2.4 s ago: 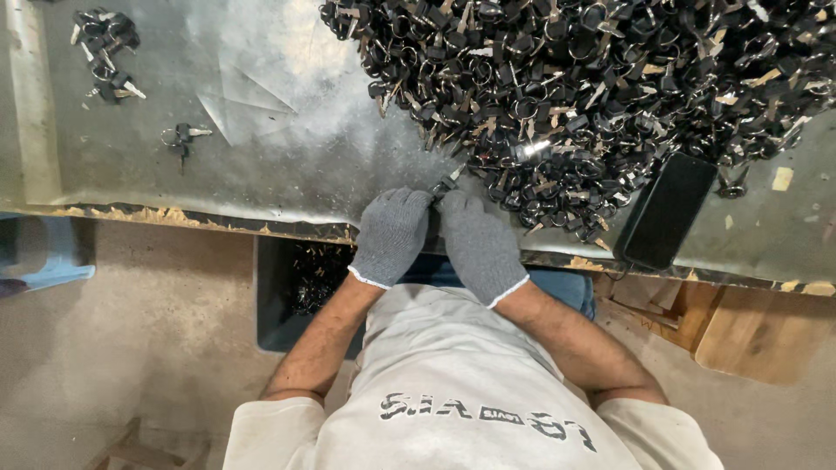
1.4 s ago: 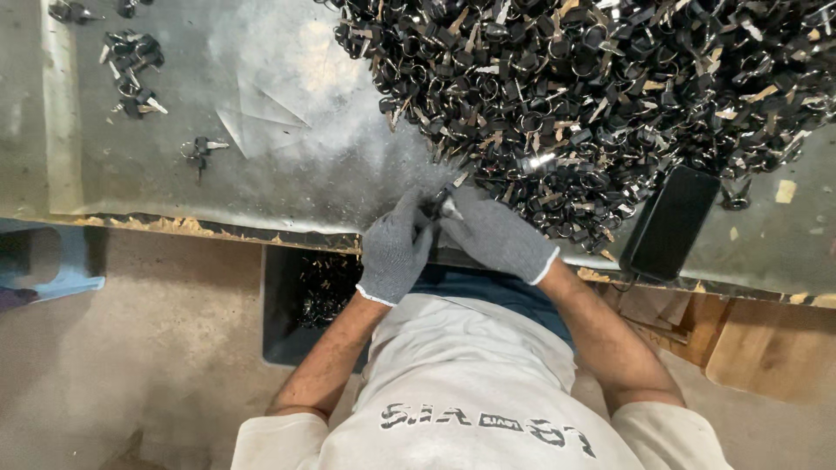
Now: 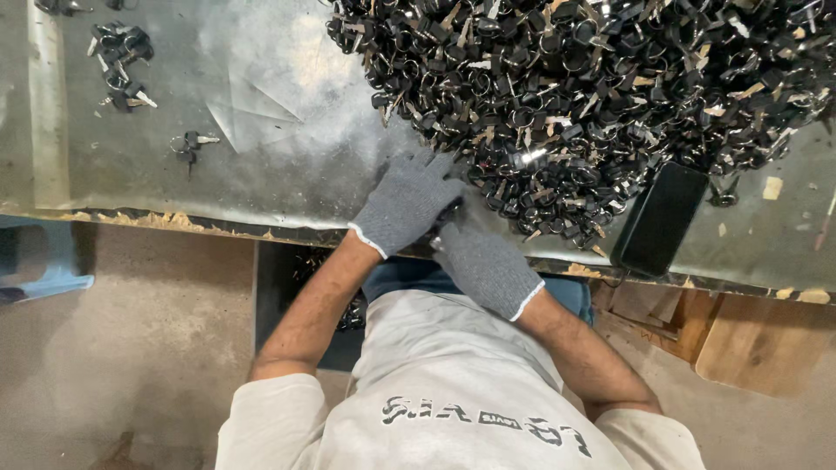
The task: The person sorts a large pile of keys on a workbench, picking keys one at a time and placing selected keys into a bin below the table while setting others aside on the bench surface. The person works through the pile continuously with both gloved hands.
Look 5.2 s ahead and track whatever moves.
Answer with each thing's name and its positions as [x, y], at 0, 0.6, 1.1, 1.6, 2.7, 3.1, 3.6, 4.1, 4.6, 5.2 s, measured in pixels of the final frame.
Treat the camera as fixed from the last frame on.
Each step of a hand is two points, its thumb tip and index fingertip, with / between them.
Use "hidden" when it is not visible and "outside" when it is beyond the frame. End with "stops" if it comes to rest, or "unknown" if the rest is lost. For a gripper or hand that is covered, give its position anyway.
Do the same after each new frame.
black-headed keys on a ring: [453, 204] [438, 193] [438, 193] [435, 196] [155, 45] stops
left hand: [438, 208]/[458, 188] [423, 212]/[427, 198] [425, 215]/[428, 198] [424, 219]/[421, 192] [396, 153]/[382, 154] [463, 185]/[461, 172] [429, 212]/[429, 201] [428, 215]/[431, 202] [424, 216]/[431, 190] [432, 229]/[424, 229]
right hand: [441, 256]/[454, 219] [452, 215]/[456, 197] [453, 218]/[461, 196] [436, 220]/[446, 199] [451, 226]/[463, 189] [462, 239]/[469, 220] [448, 217]/[461, 192] [458, 216]/[459, 186] [443, 222]/[454, 210] [453, 229]/[462, 212]

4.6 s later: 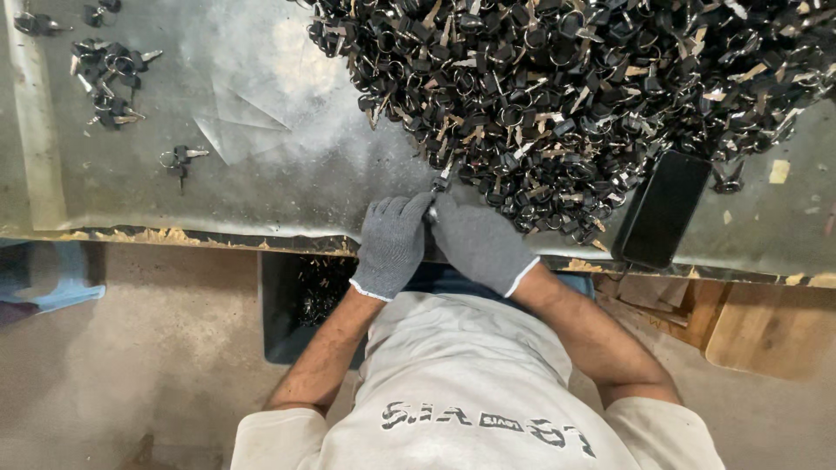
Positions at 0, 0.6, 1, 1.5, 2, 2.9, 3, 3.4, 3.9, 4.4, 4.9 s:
black-headed keys on a ring: hidden hidden [444, 217] [431, 194] [430, 189] [437, 190] [432, 195] [444, 188] [436, 204] [432, 203] [177, 97]
left hand: [419, 218]/[424, 191] [428, 230]/[420, 231] [439, 204]/[447, 178] [430, 211]/[423, 198] [423, 217]/[426, 198] [424, 213]/[426, 199] [424, 212]/[424, 195] [418, 215]/[428, 193] [427, 219]/[420, 215] [426, 221]/[417, 222] [425, 162]/[417, 130]
right hand: [439, 222]/[450, 209] [449, 230]/[457, 212] [443, 267]/[449, 243] [443, 227]/[453, 200] [452, 215]/[453, 208] [450, 213]/[459, 205] [450, 213]/[459, 200] [441, 225]/[448, 211] [454, 230]/[466, 210] [458, 218]/[464, 199] [444, 231]/[458, 188]

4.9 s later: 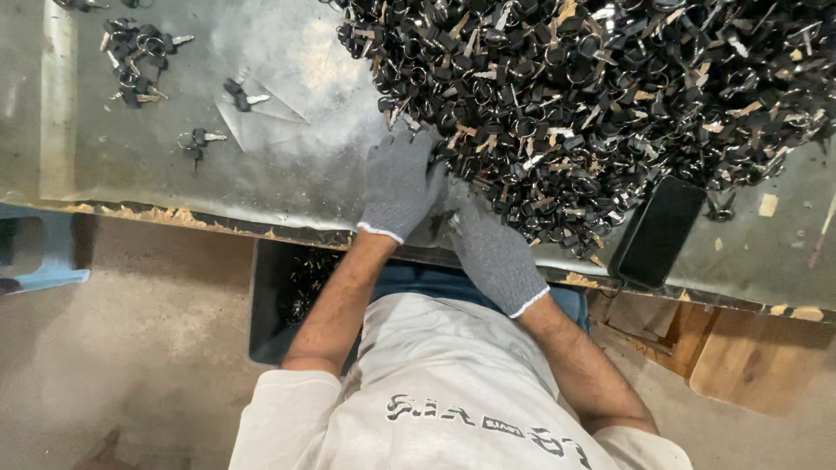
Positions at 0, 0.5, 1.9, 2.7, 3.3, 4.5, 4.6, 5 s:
black-headed keys on a ring: hidden [419, 180] [434, 208] [451, 227] hidden hidden hidden hidden
left hand: [437, 169]/[432, 138] [415, 190]/[406, 163] [429, 230]/[435, 201] [437, 245]/[435, 237] [437, 219]/[432, 204] [432, 219]/[435, 207] [434, 217]/[435, 207] [429, 221]/[433, 193]
right hand: [449, 237]/[466, 197] [449, 239]/[466, 217] [443, 234]/[453, 208] [455, 251]/[463, 226] [459, 247]/[477, 222] [463, 218]/[472, 209] [455, 221]/[467, 210] [462, 230]/[467, 207]

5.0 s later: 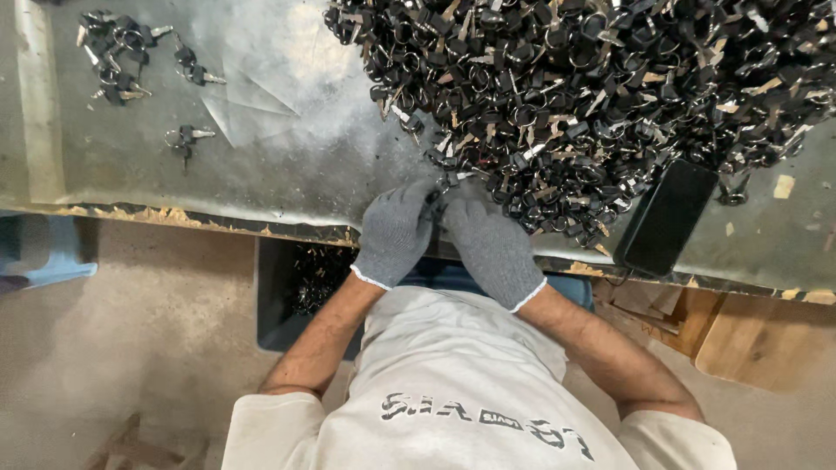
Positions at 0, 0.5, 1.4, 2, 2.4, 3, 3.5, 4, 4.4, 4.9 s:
black-headed keys on a ring: [441, 188] [448, 190] [452, 200] [457, 202] [199, 153] stops
left hand: [427, 212]/[431, 183] [429, 213]/[428, 182] [441, 223]/[431, 223] [441, 220]/[428, 222] [435, 175]/[437, 162] [440, 202]/[426, 177] [423, 211]/[424, 199] [431, 210]/[418, 179] [430, 212]/[432, 201] [426, 218]/[433, 194]
right hand: [462, 220]/[467, 196] [449, 211]/[466, 199] [462, 228]/[475, 208] [468, 218]/[476, 204] [455, 224]/[468, 186] [451, 225]/[463, 180] [447, 215]/[459, 195] [455, 220]/[466, 191] [452, 214]/[457, 196] [455, 219]/[465, 214]

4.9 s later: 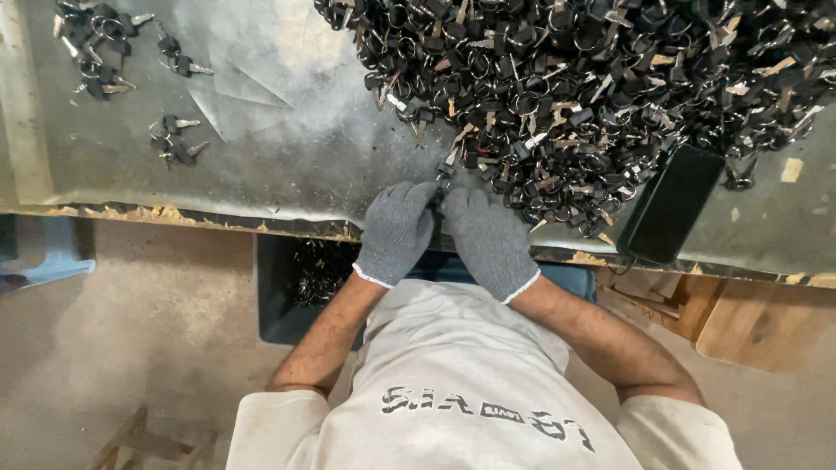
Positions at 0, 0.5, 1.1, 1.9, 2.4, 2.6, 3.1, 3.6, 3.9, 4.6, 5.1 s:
black-headed keys on a ring: [444, 175] [445, 178] [442, 191] [446, 176] [443, 183] [440, 187] [451, 190] [438, 193] [451, 192] [453, 190] [231, 95]
left hand: [425, 209]/[432, 185] [430, 205]/[429, 192] [432, 211]/[421, 213] [430, 200]/[433, 189] [431, 202]/[432, 188] [428, 206]/[428, 171] [431, 206]/[428, 198] [436, 213]/[432, 207] [437, 217]/[432, 212] [440, 209]/[430, 208] [395, 111]/[401, 93]
right hand: [455, 209]/[465, 204] [453, 213]/[465, 181] [448, 222]/[459, 193] [459, 208]/[468, 187] [455, 201]/[462, 187] [456, 210]/[462, 180] [458, 212]/[470, 184] [455, 213]/[465, 201] [456, 217]/[469, 201] [458, 213]/[470, 181] [448, 213]/[463, 183]

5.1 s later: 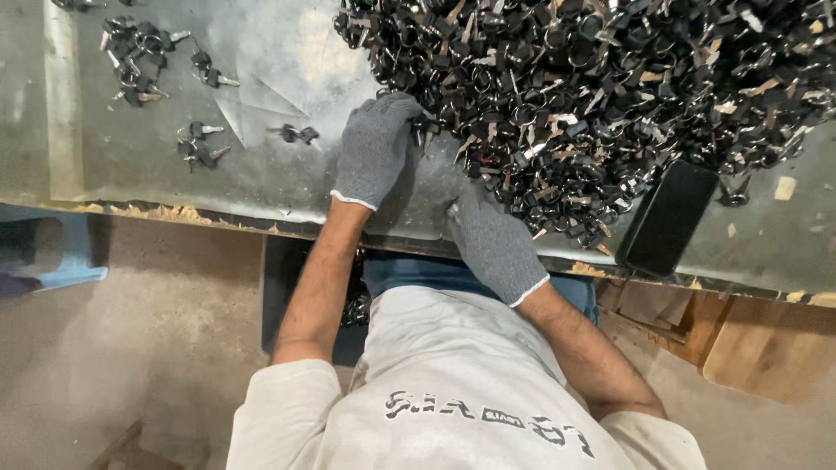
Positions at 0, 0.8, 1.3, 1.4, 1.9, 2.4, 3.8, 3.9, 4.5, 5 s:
black-headed keys on a ring: [421, 124] [439, 188] [444, 188] [444, 189] [453, 189] [455, 184] [451, 190] [450, 188] [443, 183] [447, 177]
left hand: [404, 125]/[410, 108] [433, 205]/[435, 188] [434, 208]/[437, 197] [434, 209]/[433, 200] [434, 207]/[436, 198] [436, 210]/[430, 201] [435, 208]/[435, 194] [434, 209]/[436, 195] [435, 206]/[437, 194] [428, 211]/[440, 188]
right hand: [452, 223]/[467, 195] [454, 221]/[462, 180] [456, 220]/[466, 188] [456, 213]/[469, 193] [462, 210]/[470, 197] [451, 212]/[466, 194] stops

